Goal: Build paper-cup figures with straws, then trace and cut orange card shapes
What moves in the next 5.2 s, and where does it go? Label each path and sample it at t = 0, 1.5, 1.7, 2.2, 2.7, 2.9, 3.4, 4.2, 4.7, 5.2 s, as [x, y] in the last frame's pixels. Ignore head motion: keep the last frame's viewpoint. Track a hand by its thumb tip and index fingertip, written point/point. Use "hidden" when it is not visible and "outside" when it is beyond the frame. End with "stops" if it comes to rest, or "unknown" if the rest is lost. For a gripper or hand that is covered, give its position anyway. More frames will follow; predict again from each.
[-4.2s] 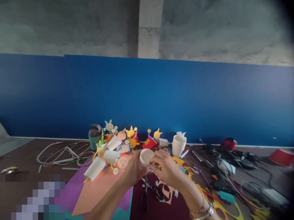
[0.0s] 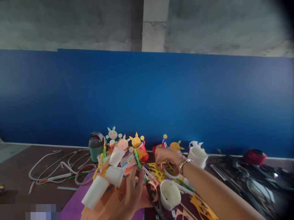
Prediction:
bunch of green, yellow and white straws: [138, 161] [140, 165] [139, 164] [141, 166] [141, 166] [141, 165] [139, 166] [141, 165] [145, 167] [145, 169]
left hand: [142, 171]/[144, 173] [143, 167]/[142, 165] [143, 169]/[143, 168] [146, 172]/[146, 174] [146, 172]/[146, 173] [146, 171]/[146, 171] [145, 171]/[144, 171] [146, 170]/[146, 171] [149, 174]/[149, 173] [149, 174]/[150, 175]

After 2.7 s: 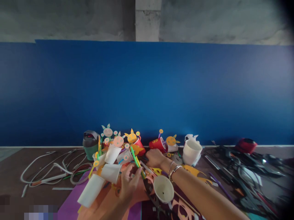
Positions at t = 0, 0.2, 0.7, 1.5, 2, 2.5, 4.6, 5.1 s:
bunch of green, yellow and white straws: [137, 162] [137, 161] [135, 162] [137, 162] [141, 163] [141, 164] [146, 172] [146, 172]
left hand: [142, 168]/[142, 169] [142, 167]/[143, 167] [141, 167]/[140, 167] [142, 165]/[142, 166] [146, 169]/[145, 168] [145, 169]/[146, 170] [149, 181]/[149, 182] unknown
right hand: [149, 163]/[148, 161] [149, 153]/[148, 152] unknown

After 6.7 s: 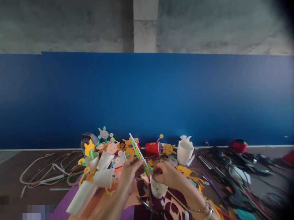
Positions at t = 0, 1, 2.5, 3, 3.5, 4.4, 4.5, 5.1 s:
bunch of green, yellow and white straws: [140, 156] [143, 166] [154, 170] [153, 170] [153, 169] [144, 163] [144, 163] [134, 154]
left hand: [144, 159]/[143, 160] [144, 160]/[143, 162] [160, 179]/[159, 182] [158, 176]/[160, 177] [159, 177]/[158, 182] [148, 165]/[148, 166] [148, 164]/[148, 166] [142, 158]/[142, 157]
right hand: [155, 177]/[154, 178] [152, 171]/[142, 170] [150, 158]/[155, 160] [149, 161]/[153, 162] [148, 163]/[151, 163] [150, 191]/[154, 192] [150, 190]/[153, 192] [146, 164]/[143, 165]

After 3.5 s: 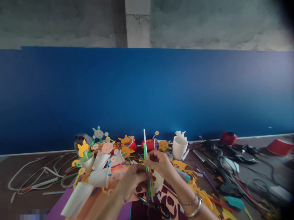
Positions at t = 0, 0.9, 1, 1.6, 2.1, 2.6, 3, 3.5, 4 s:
bunch of green, yellow and white straws: [148, 166] [140, 161] [139, 161] [129, 152] [141, 157] [154, 182] [144, 185] stops
left hand: [154, 174]/[153, 178] [143, 162]/[143, 163] [144, 162]/[143, 163] [137, 156]/[137, 155] [153, 176]/[154, 173] [156, 182]/[156, 193] [152, 167]/[154, 173] [152, 168]/[153, 173] [151, 168]/[153, 170]
right hand: [143, 161]/[147, 160] [145, 187]/[149, 188] [145, 187]/[149, 189] [141, 161]/[139, 163] [154, 161]/[153, 166] [160, 182]/[155, 187] [151, 161]/[148, 157] stops

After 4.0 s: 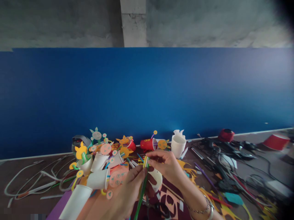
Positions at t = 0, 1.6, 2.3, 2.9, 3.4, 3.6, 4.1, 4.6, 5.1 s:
bunch of green, yellow and white straws: [143, 183] [148, 185] [140, 177] [138, 173] [137, 176] [138, 175] [137, 174] stops
roll of clear tape: [163, 158] [163, 158] [163, 158] [154, 157] [147, 164] [145, 162] [147, 159] [149, 158] [149, 157]
left hand: [149, 168]/[151, 170] [154, 171]/[154, 175] [146, 163]/[146, 165] [141, 159]/[144, 157] [146, 164]/[151, 163] [143, 162]/[148, 158] [143, 162]/[147, 156] [141, 161]/[146, 156] [140, 160]/[145, 156]
right hand: [147, 161]/[145, 156] [147, 161]/[147, 165] [170, 152]/[170, 158] [154, 157]/[151, 154] [151, 161]/[148, 161] [151, 162]/[148, 161] [151, 159]/[148, 160] [150, 160]/[147, 161] [150, 163]/[145, 161]

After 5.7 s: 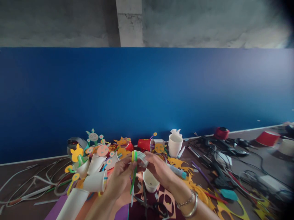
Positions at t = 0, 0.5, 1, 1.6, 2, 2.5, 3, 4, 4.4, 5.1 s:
bunch of green, yellow and white straws: [134, 173] [133, 173] [131, 172] [138, 168] [138, 165] [132, 171] [130, 170] [129, 172] [128, 170] [135, 170]
roll of clear tape: [142, 159] [142, 160] [141, 158] [142, 159] [141, 159] [138, 155] hidden hidden hidden hidden
small piece of clear tape: hidden hidden hidden hidden hidden [147, 152] [142, 153] [138, 159] [143, 155] [142, 158]
left hand: [139, 161]/[143, 157] [141, 162]/[146, 161] [138, 161]/[142, 157] [135, 167]/[140, 162] [137, 166]/[142, 161] [133, 158]/[135, 157] [134, 158]/[137, 156] [135, 159]/[138, 156] [133, 158]/[135, 157] [141, 163]/[146, 160]
right hand: [146, 159]/[142, 160] [149, 165]/[147, 163] [149, 151]/[146, 157] [149, 160]/[149, 165] [151, 160]/[152, 162] [149, 153]/[148, 156] [143, 157]/[144, 159] [143, 160]/[144, 157] [147, 156]/[144, 158] [143, 157]/[143, 155]

